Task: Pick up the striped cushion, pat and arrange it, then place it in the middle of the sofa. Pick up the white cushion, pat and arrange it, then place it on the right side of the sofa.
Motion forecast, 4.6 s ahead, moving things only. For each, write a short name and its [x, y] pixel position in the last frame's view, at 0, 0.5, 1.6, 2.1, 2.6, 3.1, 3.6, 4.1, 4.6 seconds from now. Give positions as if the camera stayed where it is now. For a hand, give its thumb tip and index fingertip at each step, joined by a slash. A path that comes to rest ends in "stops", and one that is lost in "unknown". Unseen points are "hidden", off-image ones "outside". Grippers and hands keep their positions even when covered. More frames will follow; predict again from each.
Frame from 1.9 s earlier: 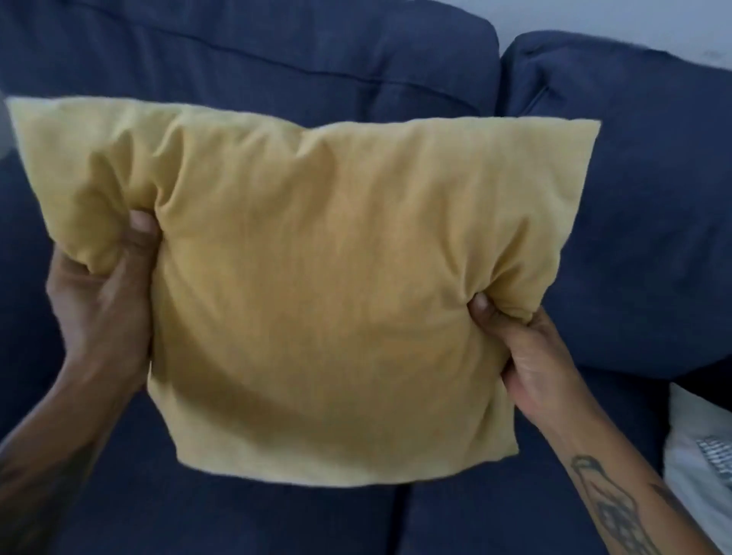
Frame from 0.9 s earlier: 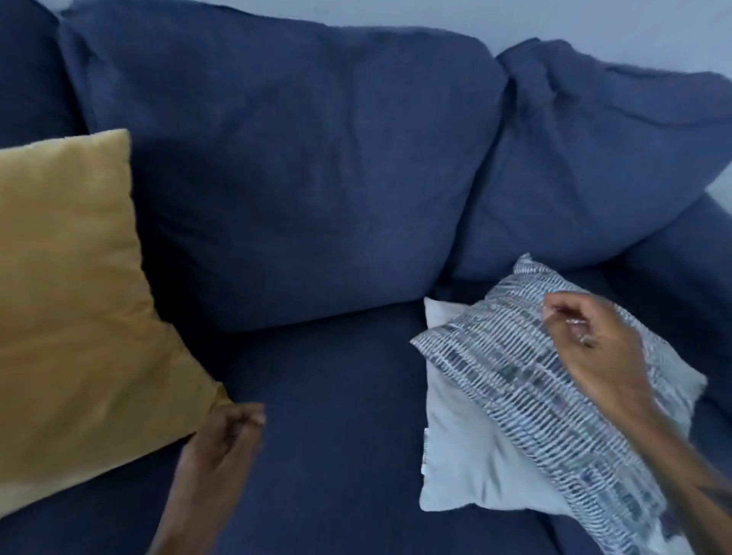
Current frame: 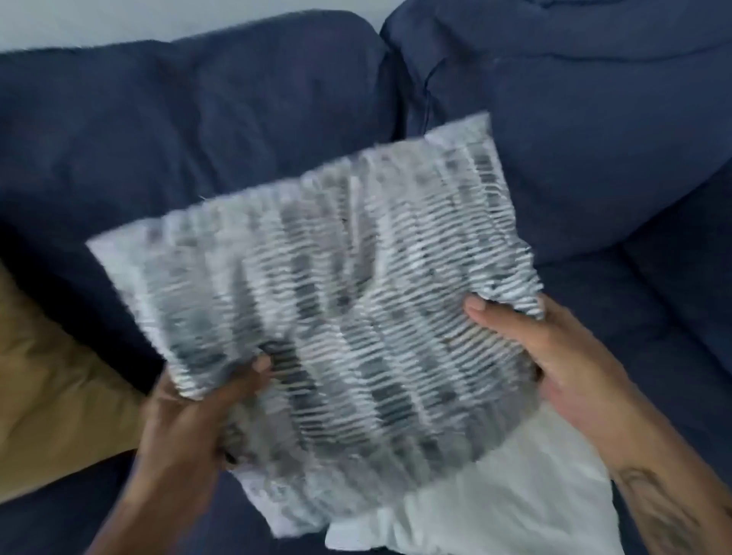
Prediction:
striped cushion: [343, 326] [227, 314] [228, 291] [237, 292] stops
white cushion: [503, 498] [503, 498] [503, 498] [503, 498] [495, 429] [540, 276] [666, 178] [547, 254] [550, 251]
left hand: [267, 373]/[252, 346] [172, 335]/[150, 321] [66, 282]/[76, 280] [166, 392]/[169, 404] [427, 384]/[392, 399] [442, 315]/[412, 304] [490, 348]/[475, 348] [451, 253]/[374, 244] [403, 204]/[395, 217]
right hand: [470, 315]/[453, 293] [307, 320]/[320, 303] [340, 221]/[331, 214] [389, 346]/[392, 326] [543, 374]/[548, 379] [599, 242]/[599, 222] [597, 106]/[600, 70] [555, 192]/[580, 160] [595, 193]/[597, 200]

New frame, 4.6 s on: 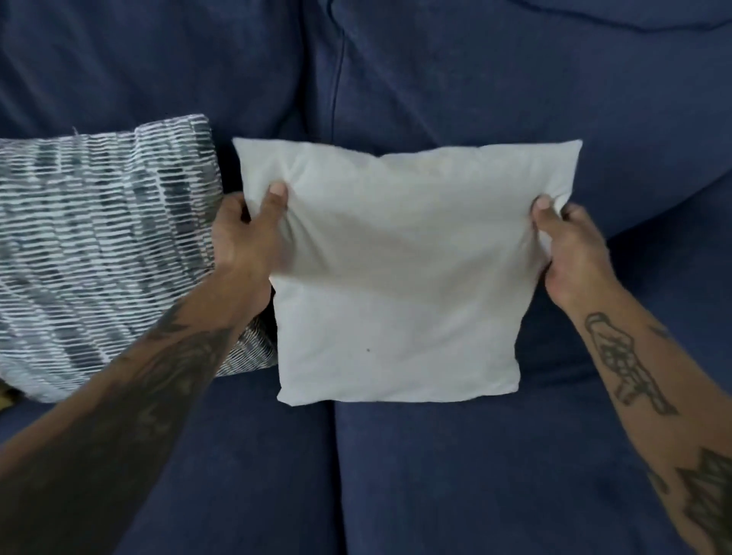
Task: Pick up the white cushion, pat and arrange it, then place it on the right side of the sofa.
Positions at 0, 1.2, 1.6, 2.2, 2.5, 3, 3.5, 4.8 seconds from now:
white cushion: [403, 270] [422, 255] [424, 256] [462, 232] [462, 232] [495, 230] [604, 240] [513, 249]
left hand: [281, 177]/[276, 193] [338, 242]/[302, 228] [347, 242]/[312, 241] [327, 552]/[328, 537] [302, 440]/[296, 426] [357, 175]/[321, 187] [505, 180]/[459, 191] [428, 365]/[419, 365]
right hand: [535, 195]/[537, 204] [509, 192]/[508, 195] [518, 201]/[517, 198] [535, 447]/[546, 444] [546, 338]/[555, 326] [559, 182]/[535, 195] [702, 194]/[652, 215] [621, 347]/[617, 340]

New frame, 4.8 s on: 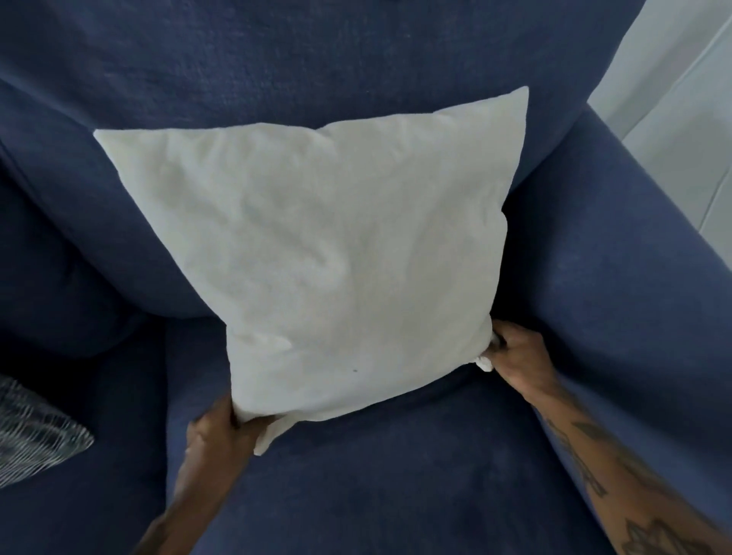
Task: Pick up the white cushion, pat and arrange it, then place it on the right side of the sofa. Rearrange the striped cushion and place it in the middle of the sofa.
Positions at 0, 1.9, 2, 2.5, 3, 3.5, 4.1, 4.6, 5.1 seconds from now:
striped cushion: [32, 433] [32, 433] [32, 433] outside outside outside outside outside outside
white cushion: [349, 263] [379, 288] stops
left hand: [266, 415]/[250, 421] outside outside outside outside outside outside outside outside

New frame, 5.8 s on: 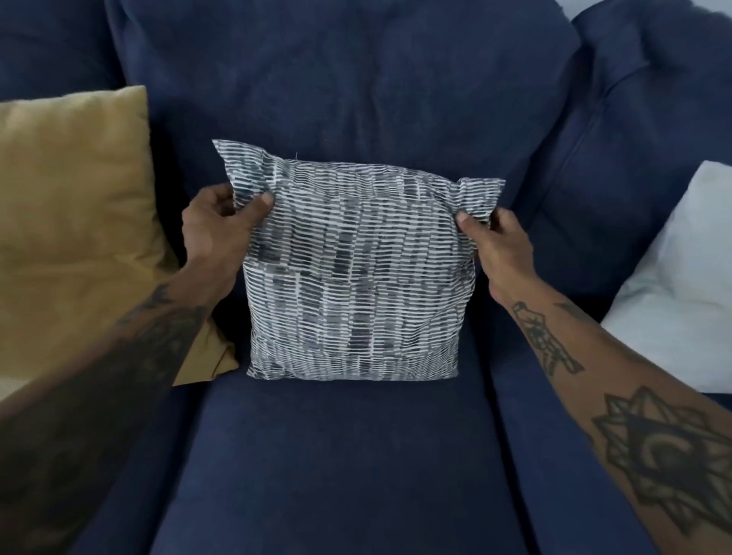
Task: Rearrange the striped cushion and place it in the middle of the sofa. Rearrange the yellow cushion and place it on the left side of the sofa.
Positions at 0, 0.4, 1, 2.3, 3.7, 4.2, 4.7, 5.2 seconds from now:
yellow cushion: [57, 235] [57, 235] outside outside outside [36, 276] outside outside
left hand: [273, 187]/[240, 188] [138, 202]/[131, 194] outside outside outside unknown
right hand: [457, 210]/[467, 210] [385, 166]/[413, 147] [58, 178]/[139, 193] [9, 116]/[20, 120] outside/[22, 234] [88, 422]/[105, 409] outside/[89, 311] outside/[35, 291]

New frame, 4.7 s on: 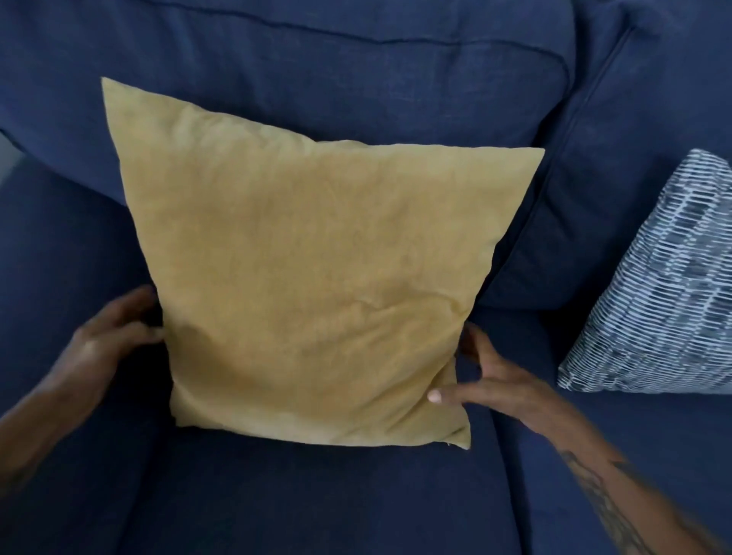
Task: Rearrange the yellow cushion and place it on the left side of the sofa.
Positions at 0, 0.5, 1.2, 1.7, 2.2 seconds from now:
yellow cushion: [315, 286] [305, 273] [320, 281] [315, 249] [316, 256]
left hand: [156, 313]/[164, 274] [139, 222]/[143, 223] [390, 132]/[366, 138] [381, 88]/[369, 90] [101, 215]/[157, 232]
right hand: [426, 399]/[448, 324] [416, 331]/[427, 304] [442, 268]/[445, 249] [448, 383]/[455, 371] [448, 212]/[468, 191]

